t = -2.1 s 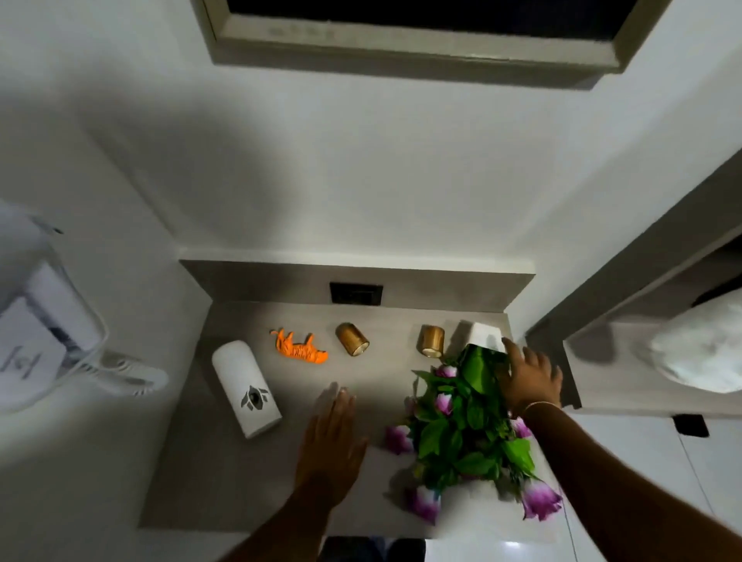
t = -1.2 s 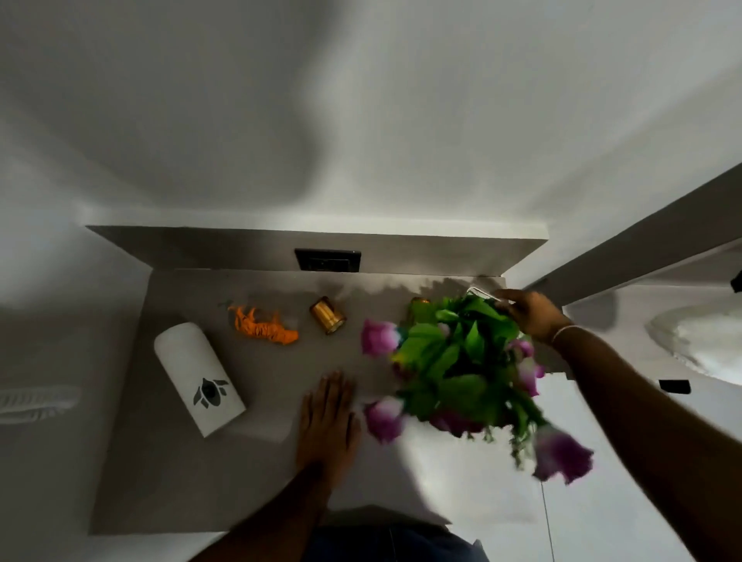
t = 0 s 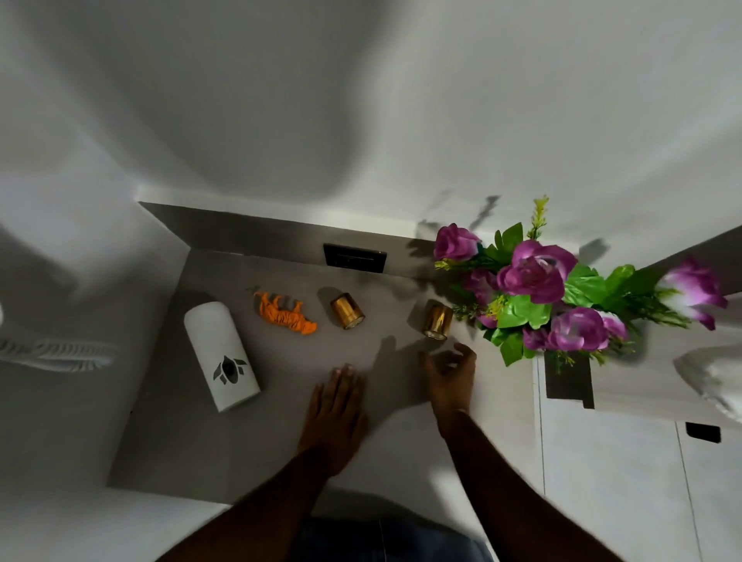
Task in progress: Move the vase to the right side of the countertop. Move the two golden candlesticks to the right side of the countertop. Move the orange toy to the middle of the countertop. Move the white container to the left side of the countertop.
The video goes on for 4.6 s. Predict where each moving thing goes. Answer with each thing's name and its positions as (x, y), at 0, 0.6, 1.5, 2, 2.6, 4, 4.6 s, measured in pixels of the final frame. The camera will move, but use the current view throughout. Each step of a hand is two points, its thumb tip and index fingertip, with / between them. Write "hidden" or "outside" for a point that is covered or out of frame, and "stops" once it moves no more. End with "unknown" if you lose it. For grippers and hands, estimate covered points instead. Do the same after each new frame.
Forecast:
golden candle holder: (438, 321) (423, 328) hidden hidden (406, 321) stops
golden candle holder: (347, 311) (347, 311) (363, 311) stops
white container with black emblem: (221, 356) (221, 356) (221, 356) (221, 356) (221, 356) (199, 322) (166, 325)
left hand: (363, 415)/(359, 377) (362, 416)/(359, 375) (362, 417)/(357, 376) (357, 420)/(357, 376) (317, 428)/(303, 383) (310, 438)/(308, 402) (266, 405)/(251, 378)
right hand: (420, 356)/(448, 348) (404, 337)/(423, 322) (356, 326)/(349, 304) (362, 333)/(360, 310) (292, 347)/(290, 320) (203, 355)/(228, 306) (153, 347)/(166, 297)

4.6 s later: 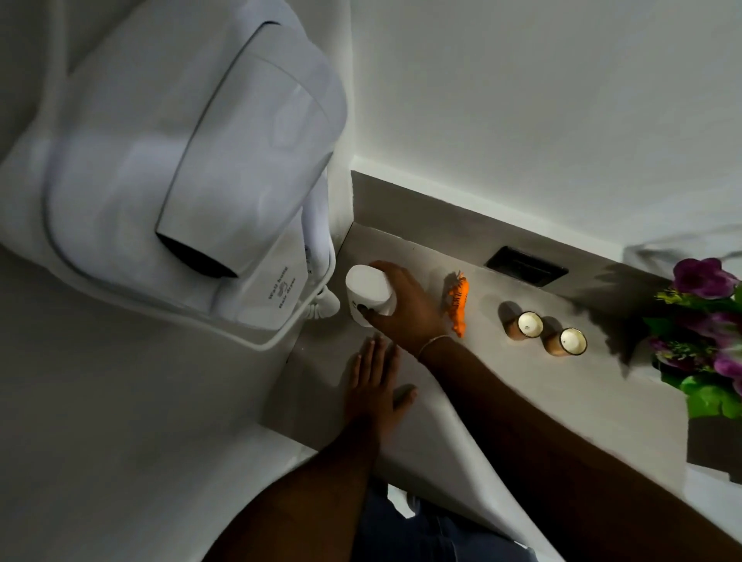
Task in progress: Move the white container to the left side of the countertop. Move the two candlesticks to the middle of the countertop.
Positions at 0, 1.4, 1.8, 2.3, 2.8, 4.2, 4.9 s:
golden candle holder: (568, 342) (568, 342) (568, 342) (568, 342) (568, 342) (573, 334) (557, 295)
orange toy tiger: (459, 304) (459, 304) (459, 304) (403, 277) (402, 266) stops
white container with black emblem: (370, 293) (366, 209) (361, 214) stops
left hand: (414, 389)/(392, 358) (412, 398)/(391, 370) (414, 392)/(394, 348) (411, 374)/(402, 335) (410, 379)/(404, 341) (441, 377)/(447, 344) (461, 389)/(471, 358)
right hand: (360, 311)/(375, 267) (341, 235)/(377, 217) (411, 267)/(431, 251) (402, 261)/(405, 270) (450, 297)/(452, 312) (540, 324)/(574, 339) (578, 358)/(607, 375)

